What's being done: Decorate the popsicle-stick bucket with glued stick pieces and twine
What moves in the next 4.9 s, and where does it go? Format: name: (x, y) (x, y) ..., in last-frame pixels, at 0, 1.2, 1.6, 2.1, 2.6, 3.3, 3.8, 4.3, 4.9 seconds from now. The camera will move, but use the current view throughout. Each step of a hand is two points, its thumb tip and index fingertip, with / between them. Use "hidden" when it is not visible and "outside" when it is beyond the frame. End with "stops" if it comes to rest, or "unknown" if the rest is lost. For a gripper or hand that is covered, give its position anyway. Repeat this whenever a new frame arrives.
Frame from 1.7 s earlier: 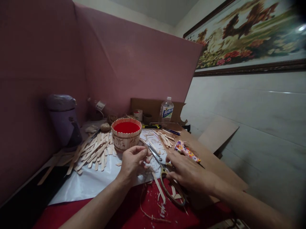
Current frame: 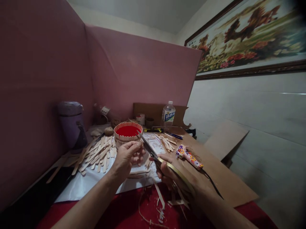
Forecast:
gold-handled scissors: (159, 160) (158, 161) (161, 161) (166, 161) (166, 161) (165, 161) (165, 161) (165, 161) (161, 161)
small popsicle-stick piece: (142, 143) (142, 143) (147, 143) (153, 140) (152, 141) (154, 141) (154, 140) (154, 143) (152, 143)
left hand: (144, 143)/(141, 149) (145, 141)/(142, 147) (150, 140)/(148, 148) (156, 138)/(153, 147) (154, 139)/(152, 149) (157, 139)/(154, 149) (156, 139)/(155, 149) (157, 141)/(154, 152) (154, 141)/(152, 152)
right hand: (159, 161)/(156, 165) (155, 168)/(156, 170) (158, 163)/(158, 170) (163, 161)/(157, 169) unknown

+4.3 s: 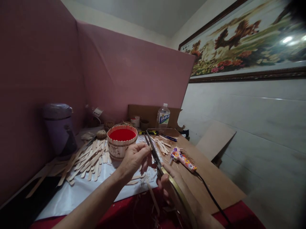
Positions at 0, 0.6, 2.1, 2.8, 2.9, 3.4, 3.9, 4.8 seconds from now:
gold-handled scissors: (161, 168) (157, 168) (161, 174) (167, 165) (170, 164) (166, 147) (156, 147) (160, 149)
small popsicle-stick piece: (150, 148) (148, 148) (148, 153) hidden hidden hidden hidden (149, 163)
left hand: (153, 147)/(150, 158) (150, 146)/(147, 158) (148, 153)/(146, 164) (147, 154)/(146, 163) (146, 157)/(144, 165) (146, 163)/(145, 170) (148, 164)/(146, 165) (150, 161)/(146, 164)
right hand: (161, 176)/(152, 172) (152, 177)/(148, 171) (161, 175)/(154, 182) (165, 167)/(162, 172) (166, 164)/(165, 169) (162, 156)/(160, 147) (156, 153)/(156, 151) (153, 161)/(154, 153)

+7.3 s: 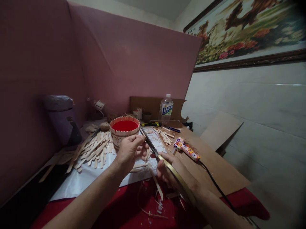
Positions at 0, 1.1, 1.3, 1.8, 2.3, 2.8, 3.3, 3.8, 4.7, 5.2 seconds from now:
gold-handled scissors: (159, 157) (158, 157) (158, 157) (159, 157) (159, 157) (160, 158) (161, 159) (160, 157) (169, 143) (152, 150)
right hand: (155, 160)/(156, 166) (154, 163)/(149, 164) (154, 164)/(149, 164) (160, 160)/(153, 165) unknown

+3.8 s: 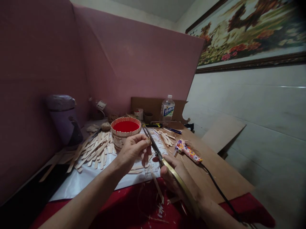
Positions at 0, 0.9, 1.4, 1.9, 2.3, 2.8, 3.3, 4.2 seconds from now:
gold-handled scissors: (162, 159) (171, 145) (153, 152) (154, 158) stops
small popsicle-stick piece: (150, 141) (146, 137) (146, 140) (145, 140) (149, 144) (151, 146) (150, 147) (149, 149)
left hand: (152, 141)/(148, 147) (148, 138)/(145, 144) (150, 139)/(146, 147) (150, 140)/(147, 146) (152, 143)/(150, 147) (153, 147)/(152, 152) (154, 148)/(152, 153) (149, 149)/(149, 152)
right hand: (159, 168)/(153, 165) (165, 152)/(166, 149) (155, 154)/(154, 148) (149, 144)/(144, 144) (152, 140)/(152, 141) (151, 146)/(151, 146) (151, 147)/(151, 147) (151, 150)/(149, 149)

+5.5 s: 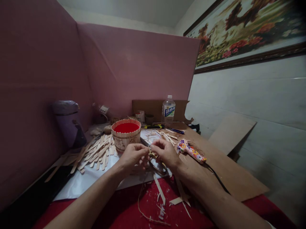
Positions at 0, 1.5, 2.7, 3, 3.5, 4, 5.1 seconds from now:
left hand: (152, 149)/(149, 155) (150, 148)/(150, 148) (150, 150)/(151, 150) (149, 150)/(150, 149) stops

